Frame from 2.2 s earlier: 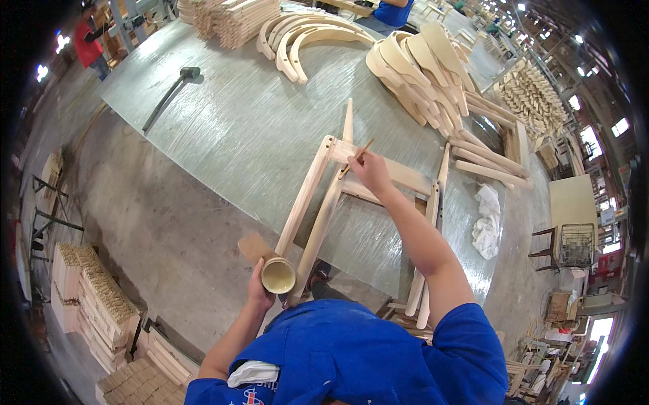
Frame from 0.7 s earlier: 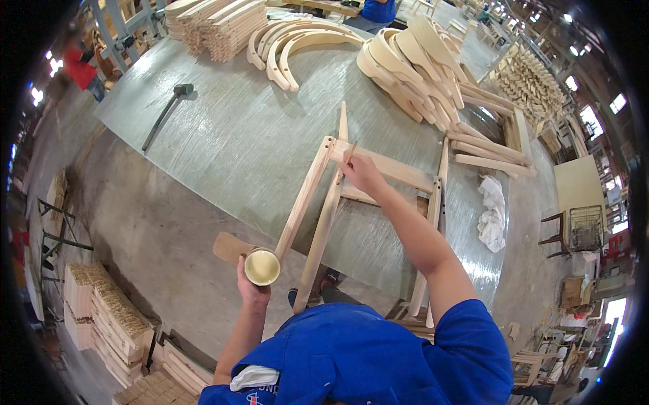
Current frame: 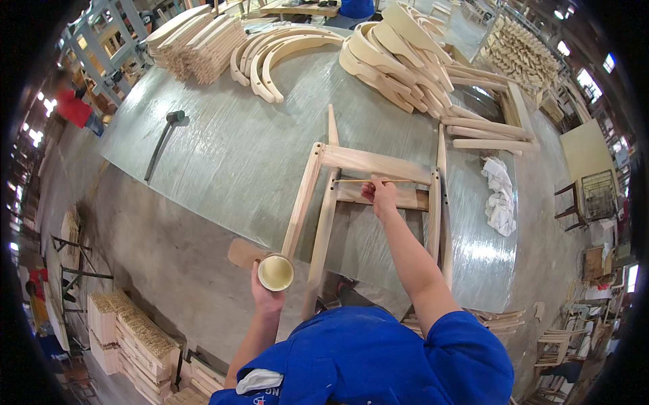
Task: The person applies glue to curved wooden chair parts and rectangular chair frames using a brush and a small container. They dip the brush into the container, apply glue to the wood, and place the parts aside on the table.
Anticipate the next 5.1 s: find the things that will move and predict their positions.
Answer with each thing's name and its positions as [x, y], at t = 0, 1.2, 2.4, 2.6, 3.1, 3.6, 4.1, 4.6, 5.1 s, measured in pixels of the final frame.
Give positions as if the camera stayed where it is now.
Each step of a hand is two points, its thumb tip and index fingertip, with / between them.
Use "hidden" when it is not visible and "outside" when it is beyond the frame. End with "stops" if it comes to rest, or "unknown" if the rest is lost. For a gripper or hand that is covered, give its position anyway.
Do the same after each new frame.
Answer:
glue cup with cardboard tab: [275, 272] [315, 249] [427, 231] [427, 214] [433, 188] [436, 181] [418, 192] [399, 254] [398, 256]
thin wooden glue brush: [373, 181] [372, 237] [473, 228] [476, 218] [468, 198] [467, 188] [477, 164] [457, 162] [456, 153]
left hand: [255, 264]/[271, 256] [289, 241]/[309, 234] [410, 219]/[425, 214] [409, 203]/[423, 198] [416, 176]/[431, 174] [421, 169]/[434, 168] [402, 181]/[416, 180] [386, 238]/[398, 240] [385, 240]/[398, 243]
right hand: [373, 174]/[371, 179] [366, 238]/[369, 241] [474, 224]/[472, 227] [480, 215]/[478, 215] [472, 193]/[469, 200] [471, 186]/[470, 189] [472, 163]/[474, 167] [452, 163]/[456, 164] [450, 152]/[455, 155]

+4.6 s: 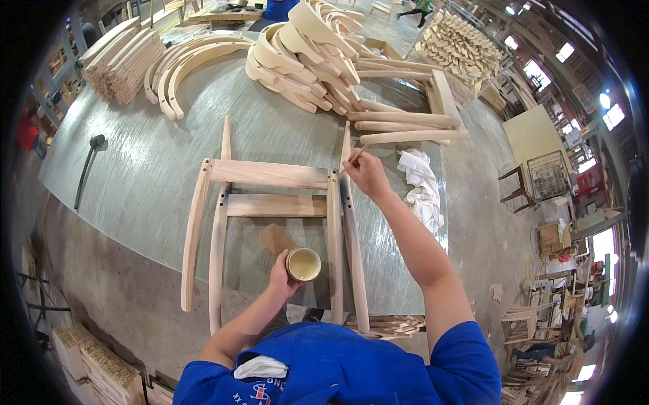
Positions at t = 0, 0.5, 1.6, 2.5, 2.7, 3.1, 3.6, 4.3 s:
glue cup with cardboard tab: [303, 265] [303, 267] [302, 267] [289, 281] [291, 280] [291, 276] [302, 223] [329, 210]
thin wooden glue brush: [353, 160] [351, 150] [344, 159] [365, 173] [366, 177] [364, 182] [377, 196] [387, 209]
left hand: [286, 250]/[301, 250] [286, 252]/[302, 253] [286, 253]/[301, 254] [275, 264]/[289, 265] [278, 263]/[292, 265] [277, 260]/[293, 261] [281, 211]/[297, 207] [307, 199]/[325, 194]
right hand: [346, 162]/[352, 163] [344, 150]/[351, 152] [340, 162]/[344, 161] [367, 165]/[366, 170] [368, 169]/[367, 174] [367, 175]/[365, 179] [378, 190]/[376, 196] [390, 204]/[390, 206]

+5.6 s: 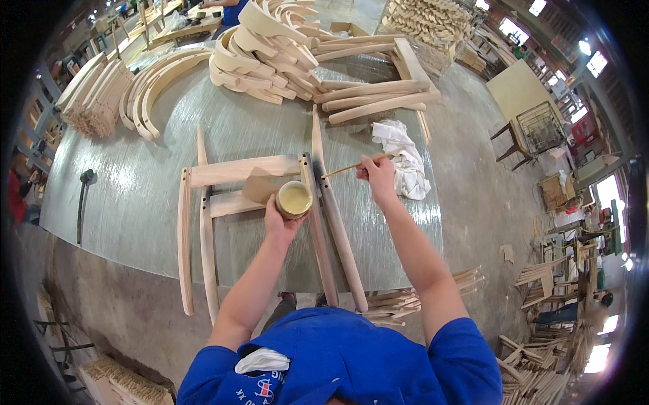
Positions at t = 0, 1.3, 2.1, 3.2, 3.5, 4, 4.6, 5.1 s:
glue cup with cardboard tab: [293, 199] [266, 247] [272, 252] [297, 235] [376, 211] [422, 201] stops
thin wooden glue brush: [359, 165] [331, 158] [332, 163] [376, 185] [420, 218] [438, 240] [430, 240] [430, 240]
H-shaped wooden chair back frame: [241, 202] [241, 202] [241, 202] [241, 202] [241, 202] [241, 202] [241, 202] [242, 220]
left hand: [274, 195]/[290, 188] [249, 242]/[264, 235] [253, 245]/[269, 240] [274, 228]/[291, 224] [357, 192]/[365, 198] [406, 184]/[398, 186] [220, 277]/[204, 267] [213, 283]/[199, 272]
right hand: [362, 156]/[363, 161] [327, 160]/[331, 158] [328, 167]/[331, 164] [378, 180]/[379, 184] [424, 224]/[421, 225] [443, 252]/[438, 246] [402, 234]/[394, 230] [323, 275]/[336, 260]

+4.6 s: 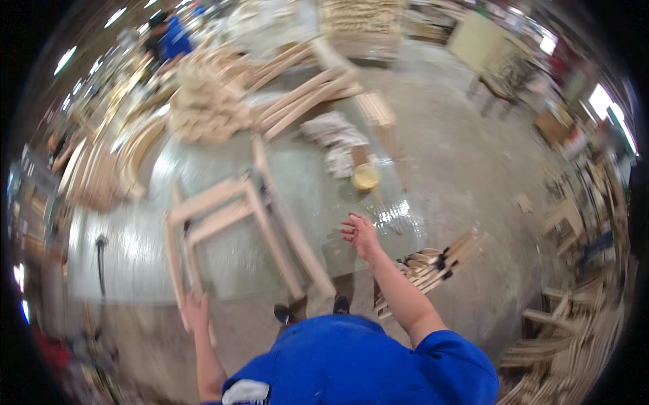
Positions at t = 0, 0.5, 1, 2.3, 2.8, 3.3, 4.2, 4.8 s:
U-shaped wooden chair front frame: [208, 199] [206, 199] [149, 248] [117, 231] stops
H-shaped wooden chair back frame: [220, 221] [221, 221] [164, 266] [127, 246] stops
H-shaped wooden chair back frame: hidden hidden hidden [432, 288] [466, 293] [474, 353] [243, 241] [246, 260]
left hand: [205, 298]/[193, 292] [203, 305]/[192, 298] [154, 338]/[148, 334] [329, 287]/[333, 270] [342, 296]/[344, 284] [358, 330]/[361, 304] [211, 319]/[209, 314] [205, 276]/[197, 266]
right hand: [353, 215]/[347, 214] [287, 275]/[297, 259] [209, 318]/[219, 304] [387, 308]/[394, 300] [497, 285]/[489, 291] unknown

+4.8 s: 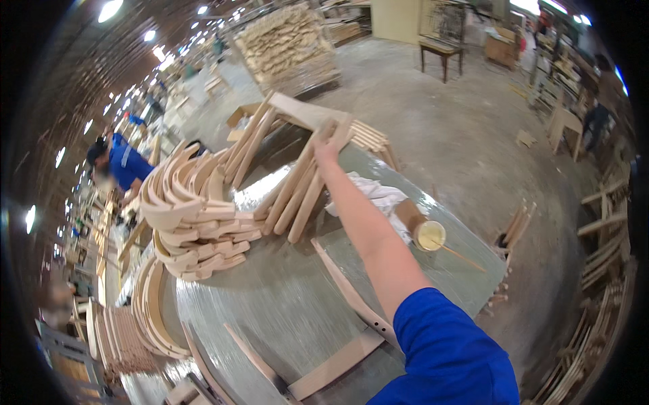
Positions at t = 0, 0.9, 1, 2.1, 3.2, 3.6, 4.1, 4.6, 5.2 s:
glue cup with cardboard tab: [429, 236] [429, 236] [429, 236] [429, 236] [429, 236] [429, 236] [429, 236] [423, 238] [386, 325]
thin wooden glue brush: [462, 257] [462, 257] [462, 257] [462, 257] [462, 257] [462, 257] [462, 257] [471, 240] [462, 286]
H-shaped wooden chair back frame: [337, 364] [338, 359] [337, 361] [325, 378] [321, 358] [329, 351] stops
U-shaped wooden chair front frame: [308, 112] [248, 103] [238, 109] [230, 341] [268, 318] [282, 319] [288, 330] stops
left hand: [307, 401]/[292, 396] outside outside outside outside outside [314, 364]/[308, 357] [402, 227]/[399, 235] [362, 315]/[374, 300]
right hand: [311, 139]/[320, 136] [256, 140]/[260, 136] [246, 146]/[250, 140] [359, 345]/[359, 335] [418, 344]/[417, 328] [424, 340]/[423, 324] [446, 272]/[435, 273] [472, 238]/[466, 236] [464, 275]/[462, 272]

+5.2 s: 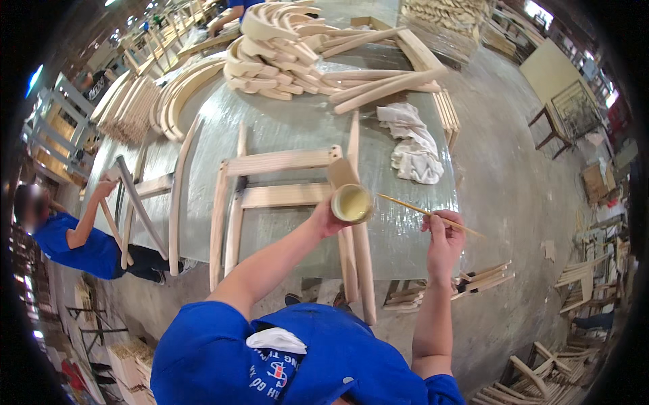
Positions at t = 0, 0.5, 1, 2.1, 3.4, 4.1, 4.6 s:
glue cup with cardboard tab: [352, 204] [216, 232] [187, 225] [207, 174] [202, 228] stops
thin wooden glue brush: [430, 215] [219, 212] [206, 201] [243, 163] [208, 140] [211, 149] [208, 155]
left hand: [340, 189]/[357, 189] [212, 227]/[227, 219] [189, 226]/[197, 215] [207, 180]/[218, 169] [203, 231]/[213, 220] stops
right hand: [436, 216]/[437, 214] [229, 213]/[236, 212] [215, 194]/[222, 198] [252, 156]/[253, 162] [212, 144]/[220, 142] [215, 147]/[222, 145] [211, 156]/[218, 152]

